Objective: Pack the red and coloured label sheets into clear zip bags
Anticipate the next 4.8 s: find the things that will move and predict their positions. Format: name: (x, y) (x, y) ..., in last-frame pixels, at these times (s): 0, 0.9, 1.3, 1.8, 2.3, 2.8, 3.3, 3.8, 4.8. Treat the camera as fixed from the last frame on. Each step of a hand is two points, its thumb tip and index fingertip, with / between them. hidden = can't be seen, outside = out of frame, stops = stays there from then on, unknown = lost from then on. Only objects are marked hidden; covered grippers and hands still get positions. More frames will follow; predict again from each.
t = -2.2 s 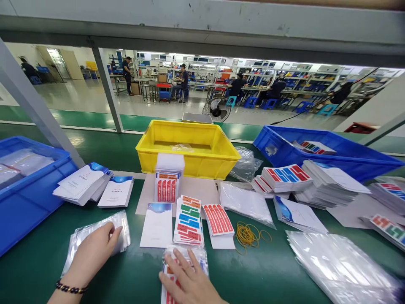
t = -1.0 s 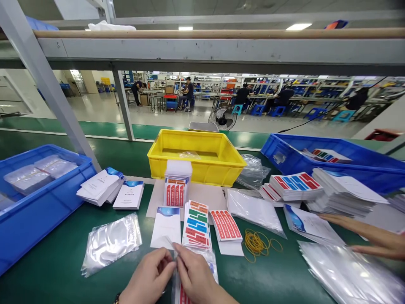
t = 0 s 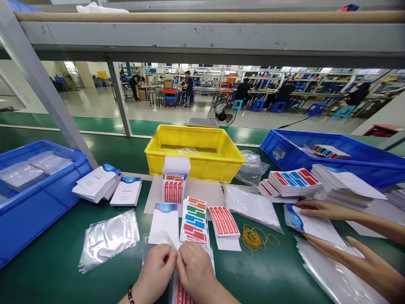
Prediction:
clear zip bag: (166, 270) (179, 275) (162, 276) (162, 278) (150, 286) (211, 265) stops
white booklet with blue top: (164, 223) (164, 223) (164, 223) (164, 223) (164, 223) (155, 231) (174, 271) (190, 251) hidden
multicoloured label sheet: (194, 220) (194, 220) (194, 220) (194, 220) (194, 220) (194, 220) (195, 221) (215, 219) (187, 248)
left hand: (176, 251)/(168, 266) (180, 261)/(173, 282) (172, 247)/(165, 263) (162, 253)/(164, 255) (143, 276)/(138, 290) (139, 242)/(154, 259) (167, 270)/(180, 271) (187, 230)/(196, 243) (188, 229)/(190, 238)
right hand: (182, 253)/(180, 264) (177, 259)/(181, 286) (176, 268)/(172, 264) (179, 267)/(170, 269) (167, 261)/(163, 260) (164, 251)/(158, 250) (200, 207)/(201, 204) (228, 200)/(224, 208) (219, 220)/(222, 226)

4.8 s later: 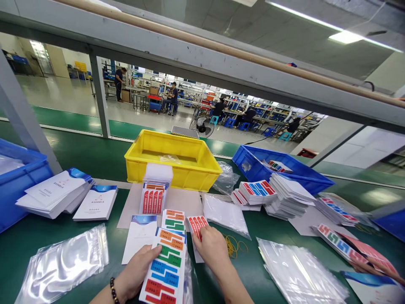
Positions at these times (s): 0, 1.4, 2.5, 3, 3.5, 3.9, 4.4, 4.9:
clear zip bag: (188, 283) (188, 283) (167, 293) (163, 290) (166, 292) (167, 296) (169, 296) (167, 302)
multicoloured label sheet: (165, 269) (178, 238) (178, 240) (164, 285) (167, 287) (169, 291) hidden hidden
red label sheet: (199, 227) (176, 240) (175, 244) (160, 298) (165, 299) outside stops
left hand: (168, 246)/(169, 256) (169, 261)/(171, 255) (171, 263)/(168, 269) (166, 249)/(165, 254) (170, 257)/(162, 263) (170, 269)/(167, 276) (116, 240)/(111, 255) (97, 256)/(89, 274)
right hand: (198, 231)/(200, 238) (189, 231)/(188, 226) (188, 234)/(191, 219) (172, 265)/(168, 272) (176, 262)/(177, 266) (172, 268)/(172, 275) (178, 258)/(175, 258) (172, 256)/(171, 270)

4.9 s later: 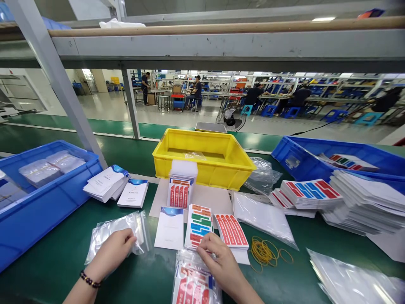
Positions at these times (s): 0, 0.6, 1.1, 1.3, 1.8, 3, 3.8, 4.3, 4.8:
clear zip bag: (119, 236) (187, 260) (196, 268) (192, 268) (189, 275) hidden hidden (215, 270) (215, 270)
white booklet with blue top: (170, 228) (170, 228) (170, 228) (170, 228) (170, 228) (159, 256) (209, 268) (197, 257) hidden
multicoloured label sheet: (199, 226) (199, 226) (199, 226) (199, 226) (199, 226) (199, 226) (200, 224) (215, 225) (196, 254)
red label sheet: (231, 231) (231, 231) (231, 231) (231, 231) (231, 231) (231, 231) (231, 231) (231, 231) (225, 223)
left hand: (136, 234)/(131, 246) (195, 236)/(190, 250) (196, 250)/(188, 259) (192, 240)/(184, 249) (180, 261)/(180, 266) (157, 241)/(166, 251) (205, 274)/(215, 274) (191, 228)/(206, 245) (193, 231)/(200, 242)
right hand: (199, 246)/(198, 258) (196, 253)/(188, 237) (204, 242)/(204, 254) (197, 246)/(199, 238) (193, 268)/(194, 277) (172, 267)/(167, 265) (211, 207)/(210, 213) (226, 204)/(222, 212) (224, 229)/(228, 230)

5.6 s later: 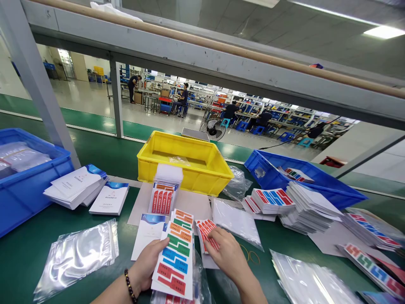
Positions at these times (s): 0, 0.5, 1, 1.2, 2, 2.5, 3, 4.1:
clear zip bag: (199, 283) (199, 283) (199, 283) (199, 283) (199, 283) (199, 283) (182, 285) (180, 287)
multicoloured label sheet: (174, 263) (174, 263) (173, 264) (172, 270) (180, 263) (181, 266) (204, 225) hidden
red label sheet: (208, 234) (211, 237) (209, 232) (179, 242) (179, 270) (180, 271) (202, 226) (179, 292)
left hand: (173, 237)/(180, 245) (173, 237)/(178, 245) (173, 238)/(177, 244) (169, 231)/(178, 240) (183, 256)/(188, 259) (186, 264)/(189, 265) (177, 272)/(179, 280) (181, 254)/(180, 261)
right hand: (208, 242)/(207, 242) (224, 256)/(210, 235) (222, 235)/(214, 228) (193, 259)/(183, 252) (197, 243)/(197, 247) (196, 243)/(195, 242) (218, 228)/(219, 226) (188, 263)/(189, 269)

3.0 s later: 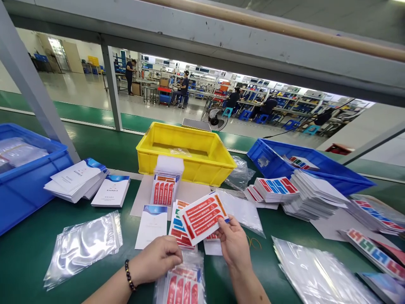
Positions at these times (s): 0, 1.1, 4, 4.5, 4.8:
clear zip bag: (184, 274) (181, 277) outside outside outside
red label sheet: (203, 217) (180, 283) outside outside outside
stack of bagged label sets: (180, 289) (180, 289) (178, 300) outside outside
left hand: (179, 260)/(181, 267) (183, 243)/(183, 250) unknown
right hand: (220, 217)/(221, 215) (190, 252)/(191, 257) (174, 286)/(171, 268) outside/(169, 283) outside/(200, 267)

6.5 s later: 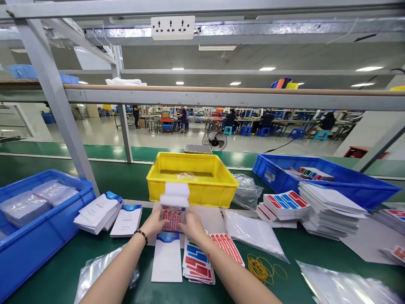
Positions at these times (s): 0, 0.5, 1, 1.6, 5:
stack of bagged label sets: (173, 215) (174, 208) (176, 202) (176, 208) (176, 208)
clear zip bag: (101, 272) (101, 272) (101, 272) (101, 272) outside

